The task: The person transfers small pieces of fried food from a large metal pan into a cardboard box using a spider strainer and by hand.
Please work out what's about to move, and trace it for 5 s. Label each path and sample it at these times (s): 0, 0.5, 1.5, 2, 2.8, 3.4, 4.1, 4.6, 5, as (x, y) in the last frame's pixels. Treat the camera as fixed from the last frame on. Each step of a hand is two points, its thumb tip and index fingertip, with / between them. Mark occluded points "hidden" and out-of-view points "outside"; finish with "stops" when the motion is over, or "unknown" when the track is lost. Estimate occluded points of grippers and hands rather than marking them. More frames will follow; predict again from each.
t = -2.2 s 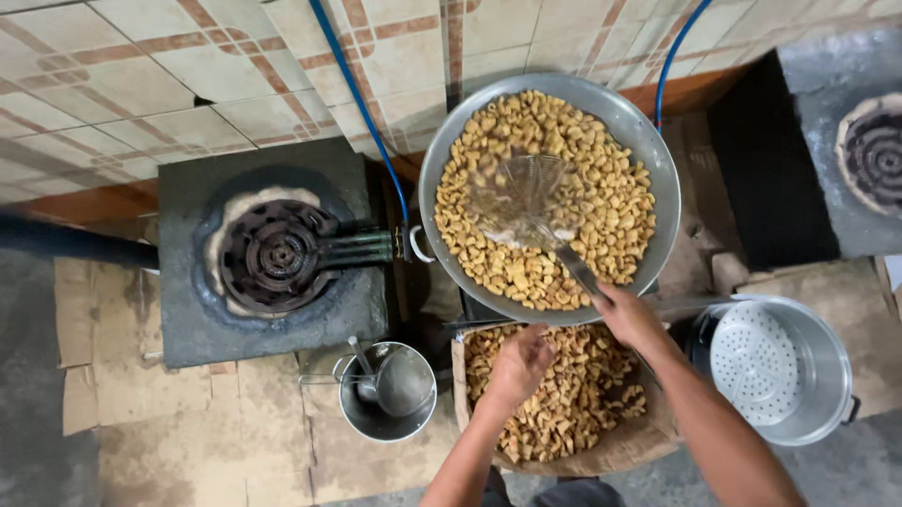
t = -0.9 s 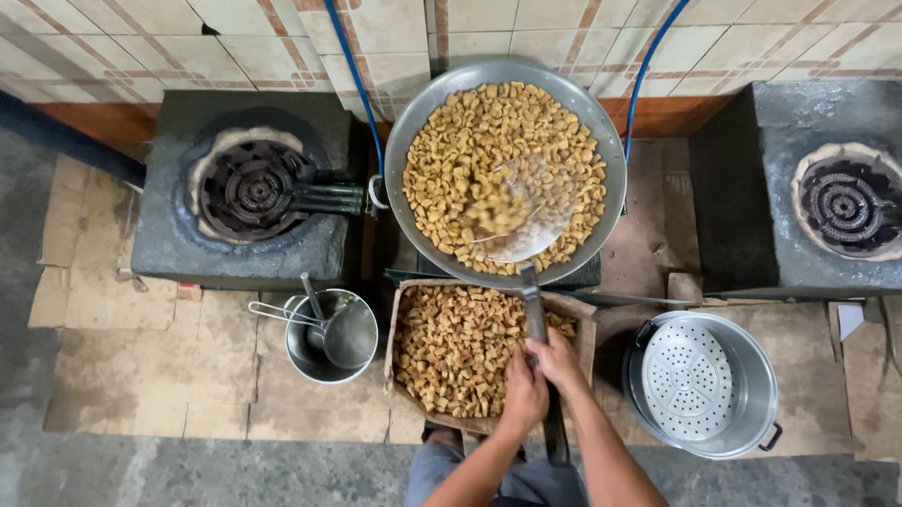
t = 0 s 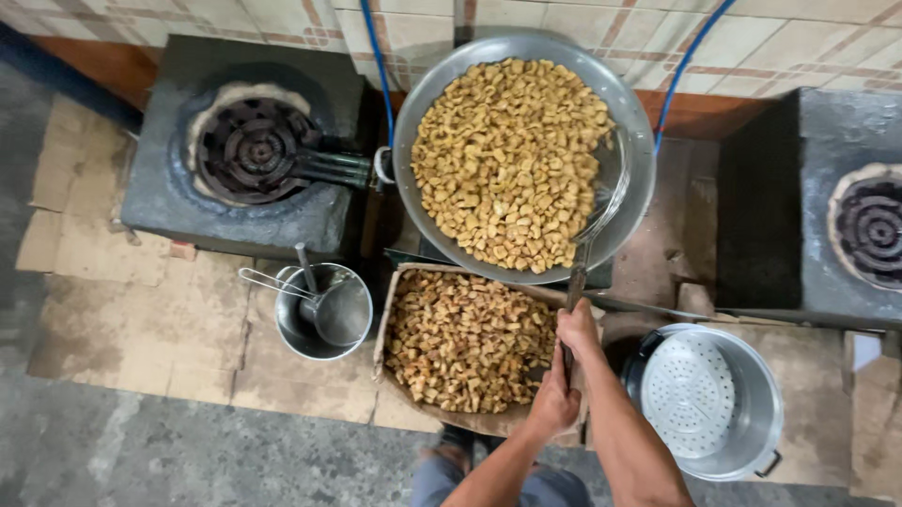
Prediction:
long-handled wire spider strainer: (589, 232) (559, 224) (652, 166) (613, 175) (568, 195) (639, 84) (627, 136) (595, 154) (629, 73)
left hand: (576, 384)/(553, 341) (566, 423)/(536, 367) (743, 338)/(674, 293) (693, 325)/(641, 291) (698, 349)/(632, 318) (759, 268)/(712, 241) (658, 283)/(634, 266) (650, 287)/(624, 274) (665, 261)/(639, 251)
right hand: (563, 309)/(573, 305) (540, 316)/(544, 313) (660, 261)/(667, 253) (629, 252)/(638, 247) (610, 280)/(614, 285) (699, 170)/(706, 163) (711, 211)/(713, 199) (662, 209)/(667, 217) (704, 121)/(704, 104)

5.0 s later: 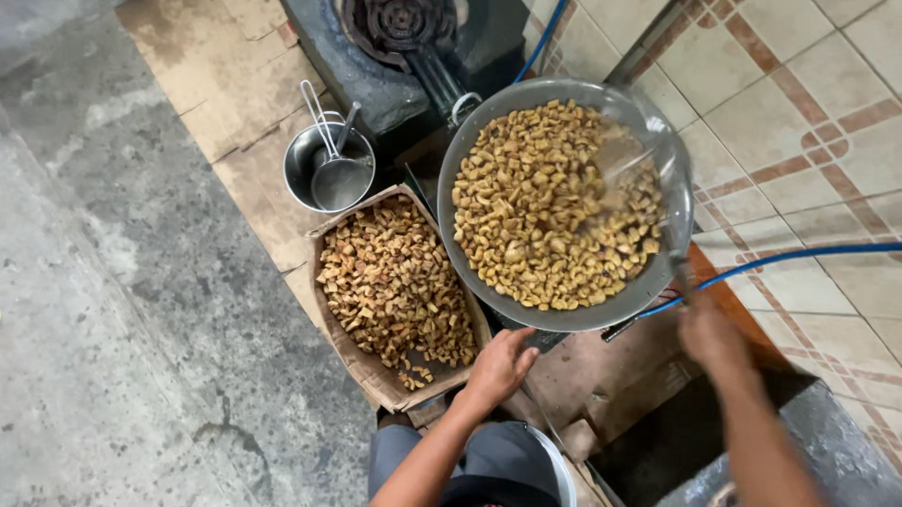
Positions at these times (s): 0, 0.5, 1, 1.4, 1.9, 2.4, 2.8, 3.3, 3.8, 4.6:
long-handled wire spider strainer: (671, 218) (619, 192) (624, 247) (605, 228) (629, 139) (614, 207) (609, 254) (632, 214) (626, 287) (531, 231)
left hand: (535, 354)/(530, 333) (546, 349)/(539, 325) (538, 354)/(534, 331) (552, 343)/(548, 322) (537, 344)/(531, 319) (524, 342)/(518, 320) (526, 352)/(522, 330) (527, 353)/(522, 330) (514, 357)/(516, 336) (383, 316)/(394, 300)
right hand: (684, 307)/(700, 297) (673, 273)/(668, 263) (687, 376)/(689, 359) (639, 305)/(641, 302) (700, 202)/(707, 200) (721, 283)/(718, 264) (675, 349)/(671, 343) (643, 323)/(653, 307) (578, 347)/(591, 345) (475, 314)/(486, 309)

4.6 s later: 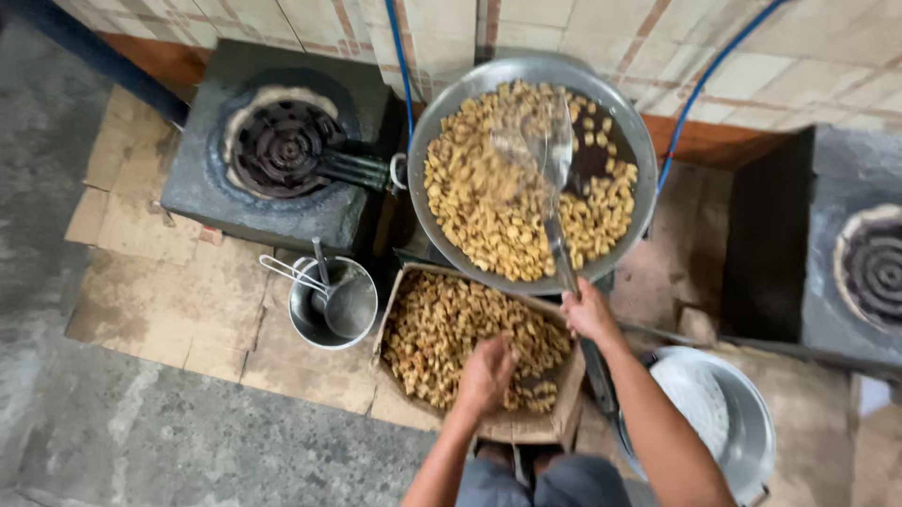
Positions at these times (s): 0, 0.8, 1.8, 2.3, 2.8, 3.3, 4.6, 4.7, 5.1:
long-handled wire spider strainer: (550, 197) (638, 213) (510, 214) (529, 241) (498, 271) (430, 219) (424, 280) (411, 266) (381, 185)
left hand: (514, 356)/(508, 337) (516, 370)/(514, 356) (392, 319)/(400, 302) (392, 359)/(402, 344) (303, 320)/(318, 310) (238, 273)/(260, 264) (277, 289)/(313, 258) (268, 263)/(305, 237) (218, 232)/(259, 212)
right hand: (567, 294)/(569, 283) (607, 324)/(626, 307) (470, 316)/(474, 308) (488, 325)/(505, 317) (417, 306)/(428, 311) (362, 273)/(386, 274) (347, 276)/(360, 279) (338, 256)/(347, 257) (294, 212)/(322, 221)

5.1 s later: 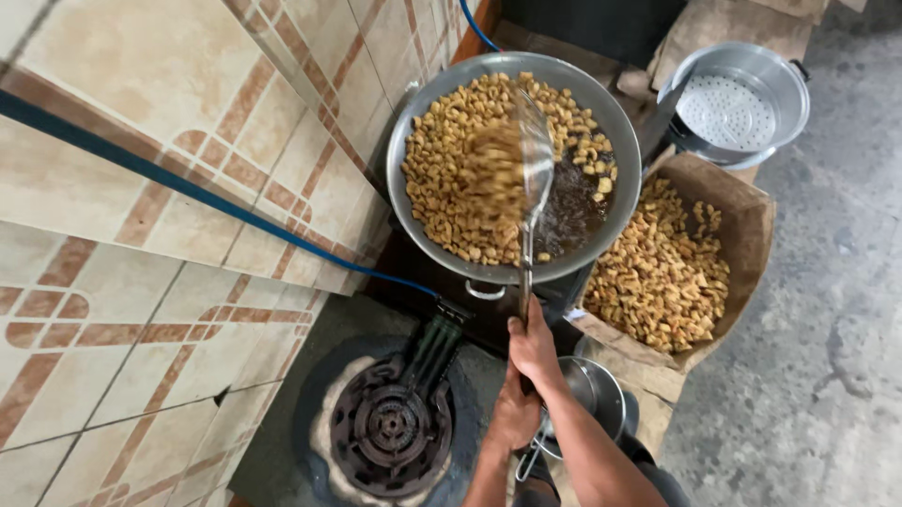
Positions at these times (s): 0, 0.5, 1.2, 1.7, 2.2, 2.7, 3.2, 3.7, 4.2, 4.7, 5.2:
long-handled wire spider strainer: (530, 208) (535, 210) (594, 186) (587, 186) (595, 130) (567, 89) (533, 78) (526, 125) (547, 135) (536, 145) (560, 140)
left hand: (537, 387)/(516, 345) (572, 361)/(538, 318) (692, 340)/(634, 306) (690, 313)/(637, 292) (686, 233)/(633, 211) (721, 169)/(652, 150) (638, 155)/(608, 141) (625, 196)/(591, 183) (660, 227)/(624, 214) (657, 218)/(618, 207) (657, 218)/(619, 206)
right hand: (515, 318)/(530, 292) (540, 295)/(540, 298) (637, 277)/(628, 289) (626, 269)/(625, 256) (625, 200)/(621, 179) (614, 149)/(608, 133) (601, 118)/(595, 108) (608, 144)/(596, 132) (639, 141)/(620, 129) (630, 146)/(613, 138) (672, 137)/(648, 124)

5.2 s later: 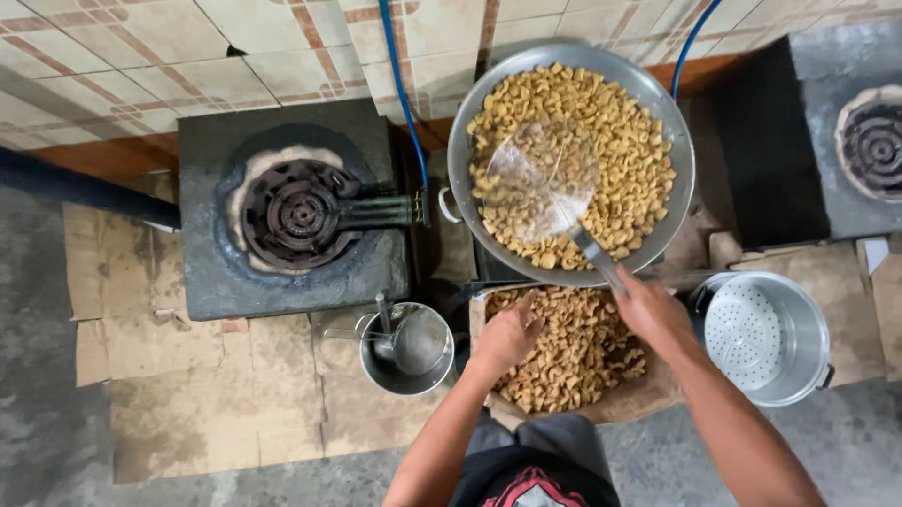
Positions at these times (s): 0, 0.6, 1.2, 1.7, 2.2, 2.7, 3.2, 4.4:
long-handled wire spider strainer: (558, 211) (604, 253) (650, 253) (655, 212) (616, 157) (585, 147) (563, 155) (580, 216)
left hand: (538, 330)/(530, 295) (578, 321)/(564, 289) (626, 332)/(612, 299) (629, 328)/(616, 300) (584, 318)/(577, 289) (557, 305)/(550, 273) (533, 308)/(528, 282) (582, 317)/(573, 282)
right hand: (624, 297)/(624, 271) (672, 335)/(667, 308) (721, 324)/(718, 303) (695, 290)/(697, 278) (636, 229)/(641, 220) (608, 213)/(616, 206) (598, 220)/(600, 208) (647, 291)/(645, 271)

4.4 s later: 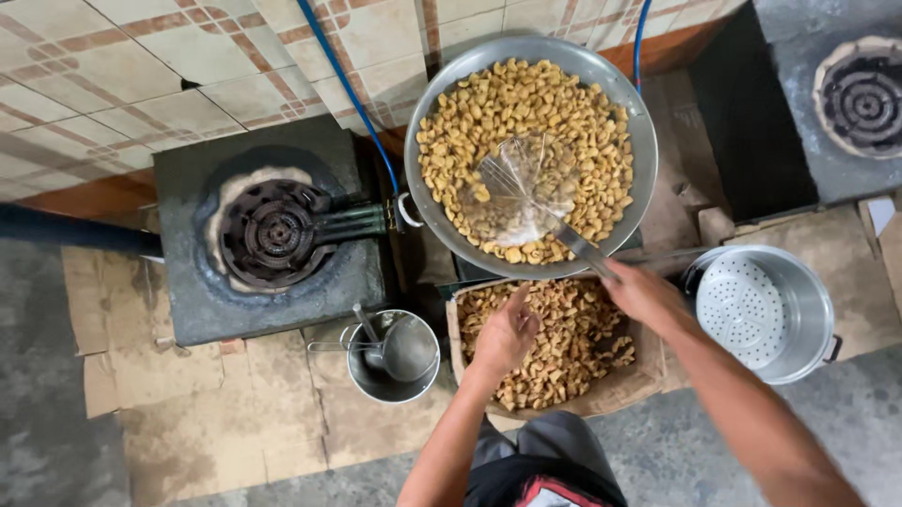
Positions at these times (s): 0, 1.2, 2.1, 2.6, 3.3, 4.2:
long-handled wire spider strainer: (541, 214) (589, 198) (517, 182) (520, 213) (582, 232) (559, 155)
left hand: (534, 322)/(524, 287) (567, 340)/(558, 323) (499, 307)/(490, 276) (525, 318)/(516, 285) (571, 310)/(553, 275) (548, 312)/(535, 276)
right hand: (612, 287)/(611, 265) (627, 265)/(634, 250) (557, 254)/(562, 240) (575, 286)/(576, 268) (658, 303)/(652, 276) (587, 231)/(592, 221)

